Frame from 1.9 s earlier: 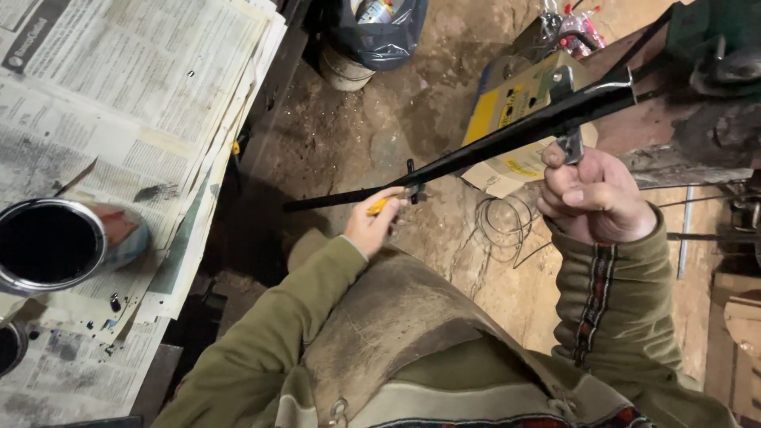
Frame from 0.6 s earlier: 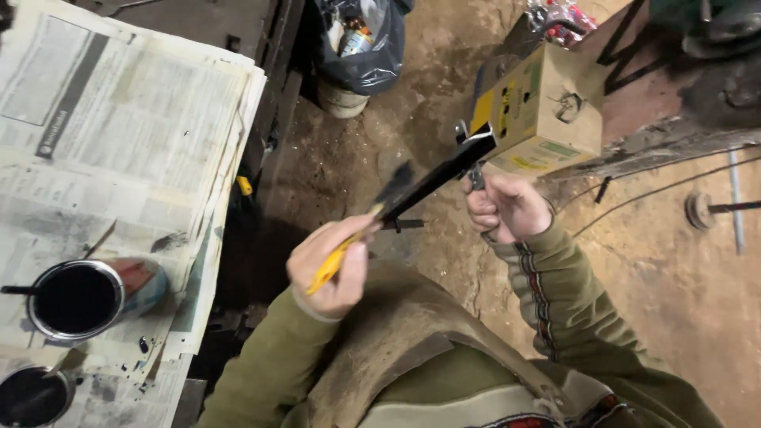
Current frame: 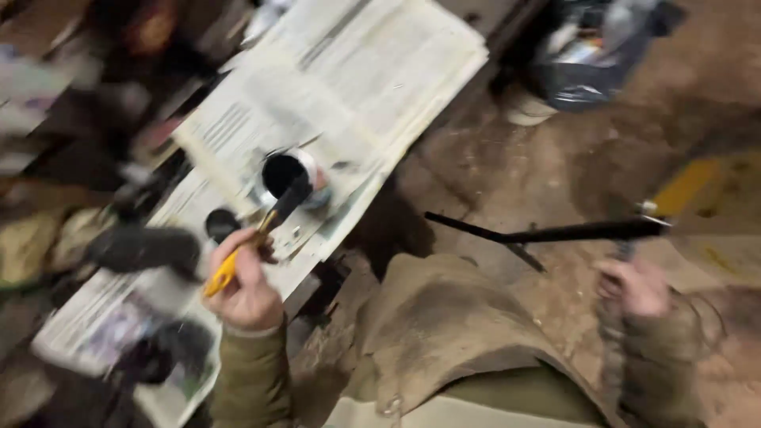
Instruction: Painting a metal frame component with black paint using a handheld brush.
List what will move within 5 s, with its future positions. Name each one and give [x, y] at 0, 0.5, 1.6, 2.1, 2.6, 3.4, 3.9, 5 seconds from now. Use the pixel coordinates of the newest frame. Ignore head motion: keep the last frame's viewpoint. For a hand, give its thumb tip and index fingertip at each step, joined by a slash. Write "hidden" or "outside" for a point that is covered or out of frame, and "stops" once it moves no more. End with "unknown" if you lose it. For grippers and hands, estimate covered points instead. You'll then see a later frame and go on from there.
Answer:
yellow-handled paintbrush: [254, 238] [566, 229] [569, 248] [472, 244] [434, 249] [577, 230] [591, 206] [602, 177]
long black metal frame piece: [559, 233] [552, 268] [581, 280] [575, 261] [579, 250] [624, 232] [621, 233] [634, 233]
left hand: [248, 250]/[248, 235] [557, 230]/[562, 221] [566, 244]/[566, 239] [468, 242]/[465, 235] [426, 248]/[425, 238] [604, 248]/[592, 228] [604, 225]/[604, 213] [613, 215]/[611, 195]
right hand: [603, 263]/[603, 263] [552, 294]/[560, 285] [565, 312]/[575, 302] [572, 291]/[580, 286] [581, 266]/[589, 259] [651, 239]/[590, 223] [636, 247]/[587, 240] [698, 267]/[629, 242]

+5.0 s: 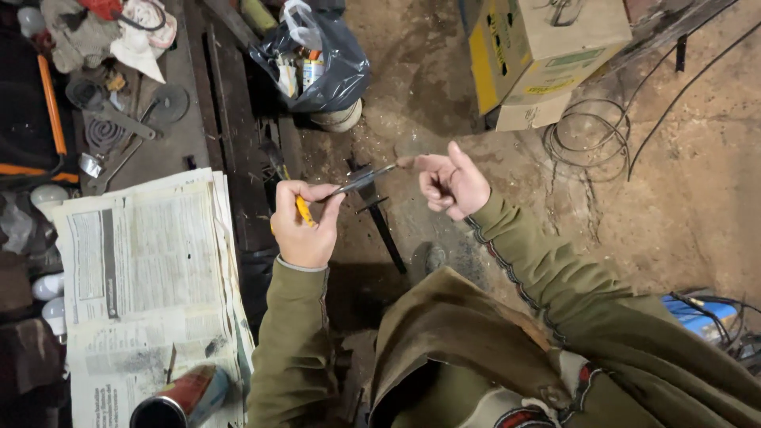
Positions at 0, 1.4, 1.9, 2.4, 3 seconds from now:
yellow-handled paintbrush: [291, 190] [298, 192] [267, 190] [365, 240] [402, 212]
long black metal frame piece: [365, 190] [363, 195] [369, 192] [413, 173] [423, 166]
left hand: [339, 194]/[310, 195] [338, 192]/[311, 189] [302, 185]/[284, 189] [361, 246]/[364, 235] [401, 214]/[407, 205]
right hand: [452, 141]/[401, 168] [391, 155]/[396, 195] [386, 178]/[383, 200] [464, 157]/[447, 180] [496, 155]/[471, 176]

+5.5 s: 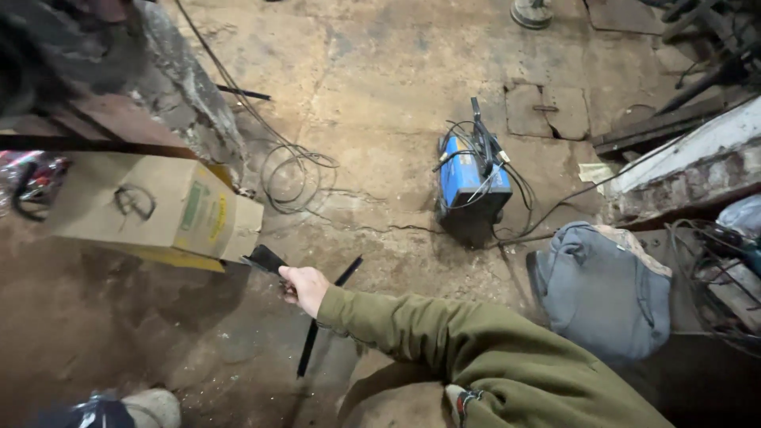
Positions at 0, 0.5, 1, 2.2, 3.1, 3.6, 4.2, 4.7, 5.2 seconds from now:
long black metal frame piece: [279, 271] [317, 225] [301, 225] [196, 383] [206, 400] [208, 398] [212, 404] [210, 394] [241, 342]
right hand: [285, 268]/[286, 289] [295, 232]/[299, 253] [298, 227]/[294, 227] [155, 326]/[189, 337] [162, 343]/[199, 356] [163, 339]/[201, 352] [168, 350]/[203, 358] [170, 337]/[198, 347] [214, 293]/[239, 306]

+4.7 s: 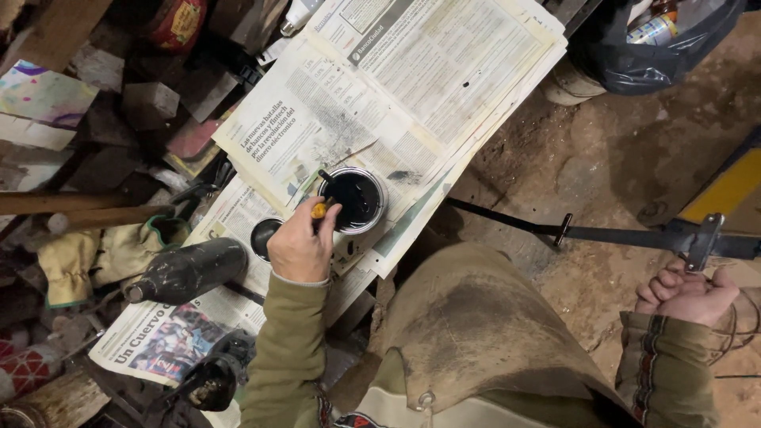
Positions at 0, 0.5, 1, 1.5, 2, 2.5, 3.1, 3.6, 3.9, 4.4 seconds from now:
yellow-handled paintbrush: [326, 206] [269, 237] [268, 198] [586, 272] [758, 282] [740, 297] [751, 307] outside [733, 284] [697, 267]
long black metal frame piece: [606, 235] [591, 252] [609, 260] [620, 269] [631, 277] [633, 280] [630, 277] [617, 274] [612, 275] [612, 279]
left hand: [337, 207]/[319, 198] [297, 225]/[284, 218] [254, 209]/[262, 217] [583, 275]/[592, 263] outside [745, 301]/[748, 291] outside outside [751, 293]/[752, 286] [706, 273]/[710, 263]
right hand: [723, 274]/[685, 278] [669, 276]/[640, 284] [677, 283]/[638, 283] [674, 283]/[632, 287] [680, 293]/[640, 299] [682, 291]/[645, 299] [678, 293]/[639, 297] [666, 295]/[629, 298] [664, 295]/[630, 300] [666, 300]/[627, 304]

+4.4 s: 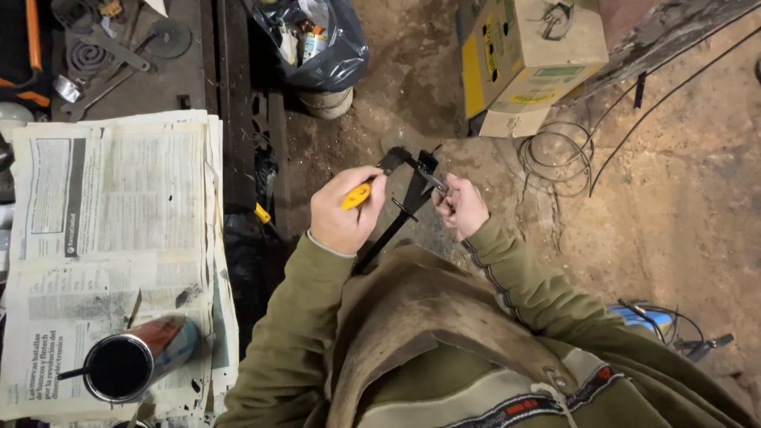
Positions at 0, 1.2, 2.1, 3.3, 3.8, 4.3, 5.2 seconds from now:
yellow-handled paintbrush: [373, 181] [370, 194] [361, 198] [358, 197] [363, 196] [360, 202] [355, 207]
long black metal frame piece: [415, 194] [410, 163] [406, 159] [401, 157] [398, 159] stops
left hand: [382, 179]/[377, 171] [375, 201]/[372, 184] [372, 186]/[364, 182] [367, 196]/[359, 192] [369, 198]/[365, 194] [365, 200]/[362, 198] [362, 206]/[356, 200]
right hand: [455, 175]/[440, 200] [477, 124]/[456, 158] [450, 141]/[433, 172] [449, 139]/[433, 173] [450, 140]/[432, 173] [458, 133]/[436, 169] [460, 124]/[436, 162]

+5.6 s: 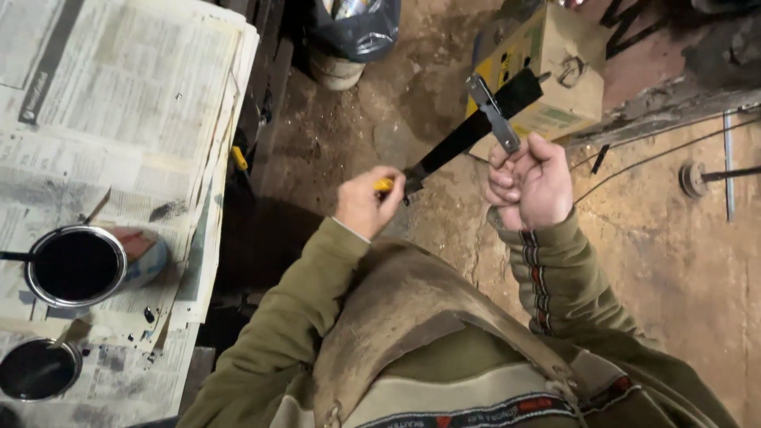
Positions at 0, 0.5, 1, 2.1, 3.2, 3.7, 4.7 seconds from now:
yellow-handled paintbrush: [396, 182] [385, 179] [368, 190] [389, 192] [391, 182] [396, 185] [416, 164]
left hand: [403, 180]/[399, 175] [392, 180]/[393, 173] [368, 190]/[371, 186] [393, 197]/[386, 191] [400, 185]/[398, 179] [407, 187]/[403, 179] [427, 170]/[424, 163]

